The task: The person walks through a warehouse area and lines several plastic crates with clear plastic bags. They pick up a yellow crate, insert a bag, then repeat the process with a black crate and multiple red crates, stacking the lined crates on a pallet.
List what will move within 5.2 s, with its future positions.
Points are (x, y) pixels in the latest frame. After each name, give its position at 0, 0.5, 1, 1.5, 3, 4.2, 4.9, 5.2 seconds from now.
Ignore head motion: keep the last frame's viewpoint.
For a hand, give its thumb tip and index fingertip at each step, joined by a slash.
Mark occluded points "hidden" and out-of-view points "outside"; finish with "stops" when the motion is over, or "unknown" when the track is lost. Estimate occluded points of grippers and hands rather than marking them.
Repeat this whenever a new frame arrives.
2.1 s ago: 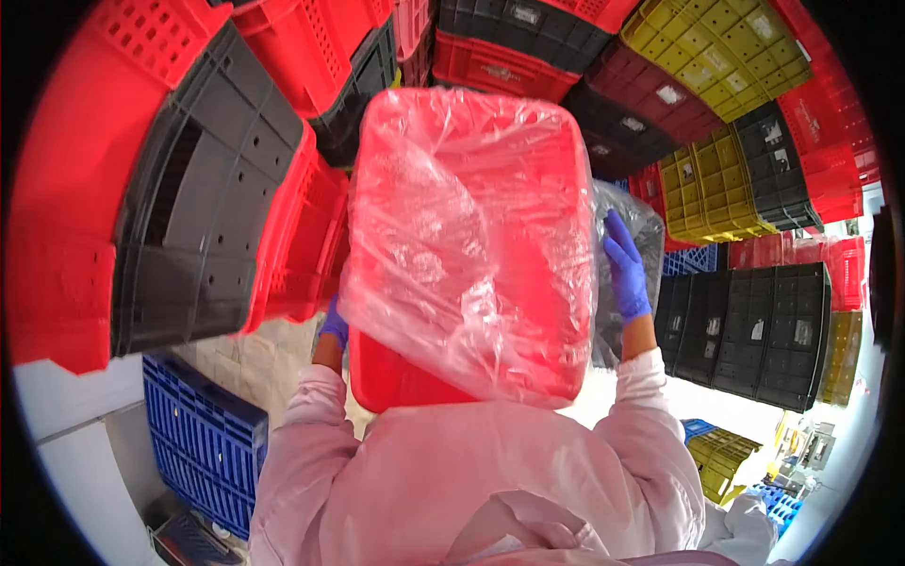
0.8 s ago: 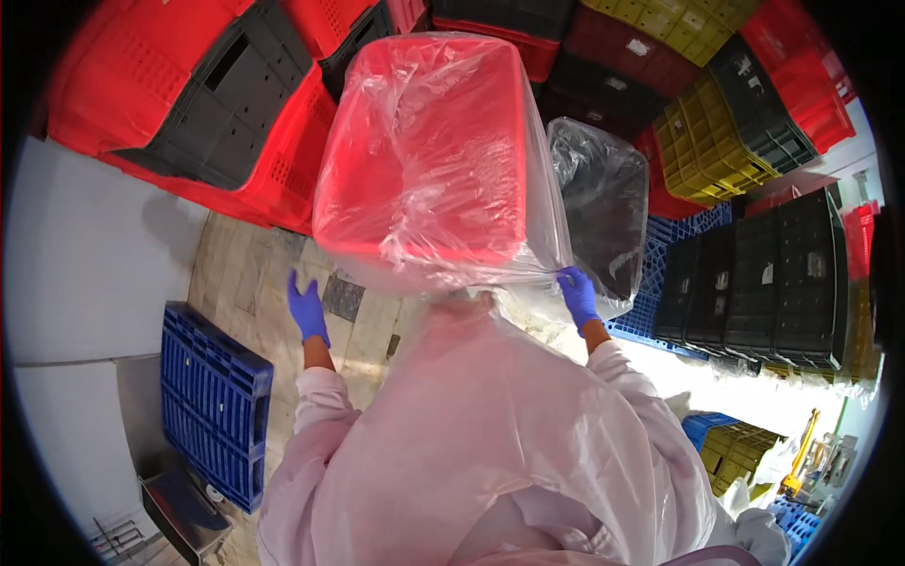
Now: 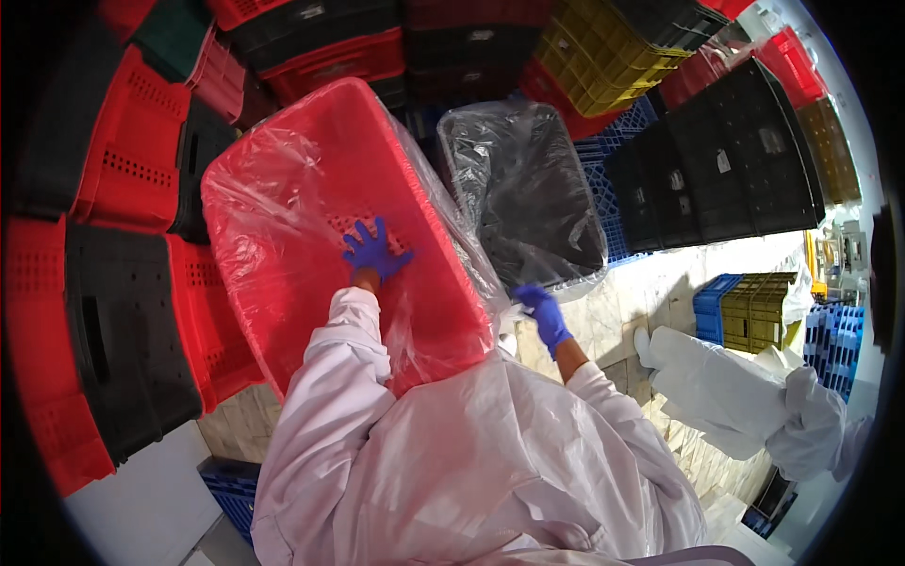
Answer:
red plastic crate: (346, 241) (339, 253) (516, 227) (584, 210) (544, 144) (560, 152) stops
clear plastic liner bag: (353, 241) (340, 248) (505, 223) (584, 213) (546, 153) (565, 158) stops
red perforated crate: (42, 354) (42, 354) (42, 354) (42, 354) (37, 320) (234, 353) (345, 258) (329, 261)
left hand: (412, 258)/(380, 218) (273, 334)/(236, 308) (442, 314)/(411, 271) (536, 313)/(512, 271) unknown
right hand: (524, 300)/(518, 289) (449, 283)/(439, 227) (635, 266)/(626, 216) (667, 259)/(678, 227) (650, 173)/(654, 140) (419, 281)/(361, 195) (460, 248)/(441, 197) (431, 250)/(416, 198)

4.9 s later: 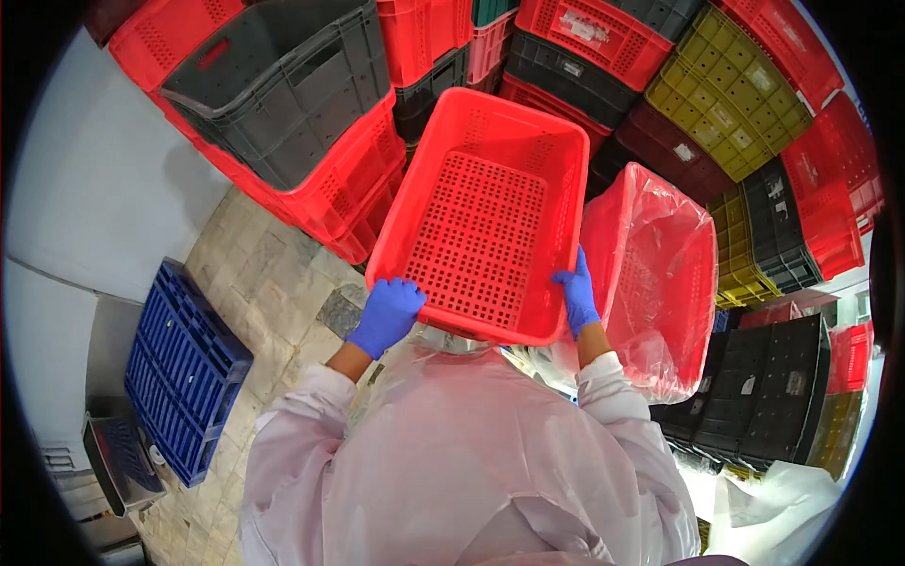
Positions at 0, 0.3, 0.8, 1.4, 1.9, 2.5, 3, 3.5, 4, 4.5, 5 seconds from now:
red perforated crate: (481, 219) (468, 211) (472, 213) (451, 298) (451, 298) (451, 298) (451, 298) (451, 298) (451, 298) hidden hidden
dark gray crate: (283, 92) (283, 92) (277, 83) (323, 121) (444, 227) (491, 171) (477, 164) (500, 209) (500, 209) hidden hidden
left hand: (408, 311)/(413, 303) (395, 291)/(401, 279) (287, 88)/(269, 59) (361, 192)/(336, 170) (366, 384)/(355, 368) (382, 240)/(391, 208) (368, 246)/(382, 207) (362, 241)/(373, 183) outside (677, 561)/(688, 560) outside
right hand: (556, 276)/(569, 239) (538, 262)/(554, 227) (542, 267)/(556, 233) (572, 234)/(597, 214) (521, 403)/(539, 358) (521, 282)/(555, 275) (510, 296)/(536, 285) (533, 456)/(552, 442) outside outside outside

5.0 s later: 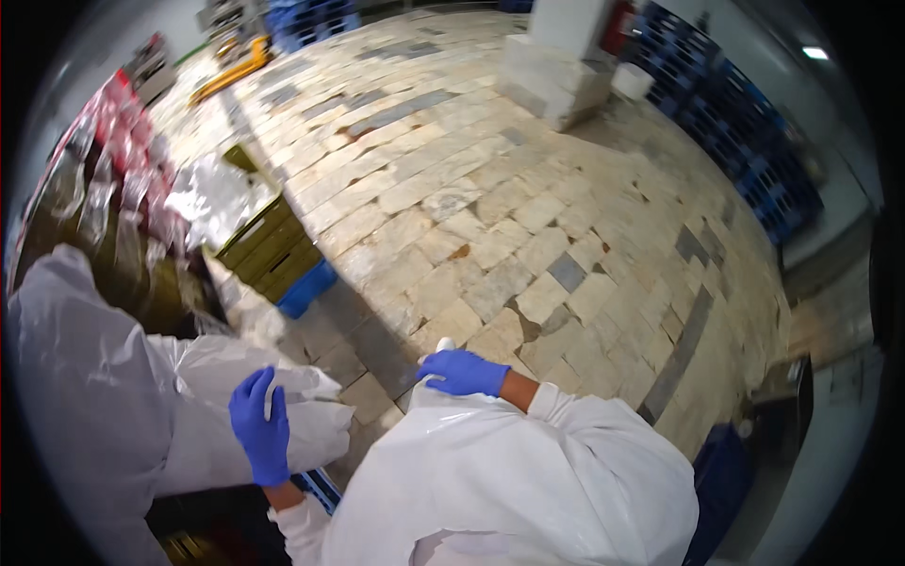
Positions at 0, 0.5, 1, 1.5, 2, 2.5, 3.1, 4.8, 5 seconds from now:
small clear plastic bag: hidden (232, 197) (232, 197) (231, 186) (245, 177) (248, 174) (307, 91) (418, 111) (416, 106)
large clear plastic bag: hidden hidden hidden hidden hidden hidden (213, 143) (238, 214) (229, 193)
left hand: (277, 390)/(269, 372) (269, 254)/(262, 245) (223, 215)/(212, 223) (217, 177)/(220, 181) (231, 169)/(233, 170) (236, 159)/(239, 159) (259, 130)/(230, 123) (277, 203)/(274, 215) (243, 175)/(247, 175)
right hand: (428, 385)/(424, 377) (405, 241)/(417, 238) (341, 179)/(338, 178) (317, 158)/(315, 158) (241, 153)/(242, 158) (268, 144)/(266, 140) (315, 50)/(307, 55) (430, 58)/(436, 60) (412, 72)/(415, 73)

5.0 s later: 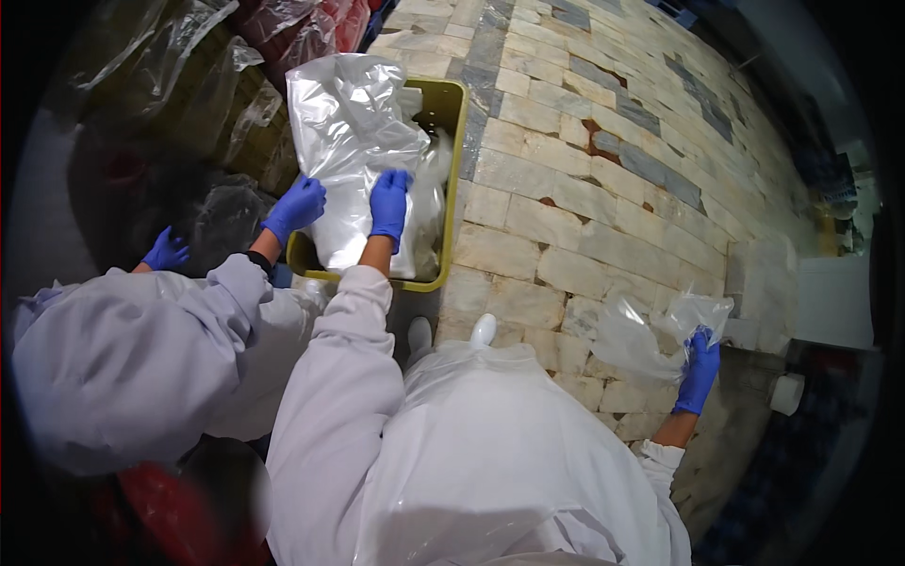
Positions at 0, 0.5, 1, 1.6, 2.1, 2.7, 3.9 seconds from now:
small clear plastic bag: (658, 333) (567, 278) (491, 313) (429, 417) (395, 339) (410, 276) hidden
large clear plastic bag: (361, 184) (411, 297) (400, 441) (333, 481) (347, 502) (362, 535) outside
left hand: (400, 173)/(407, 176) (419, 398)/(433, 386) (426, 521)/(433, 514) outside outside outside outside
right hand: (701, 334)/(702, 325) (522, 248)/(514, 241) (479, 311)/(476, 312) (410, 373)/(407, 374) (358, 247)/(357, 255) (423, 158)/(408, 158) outside

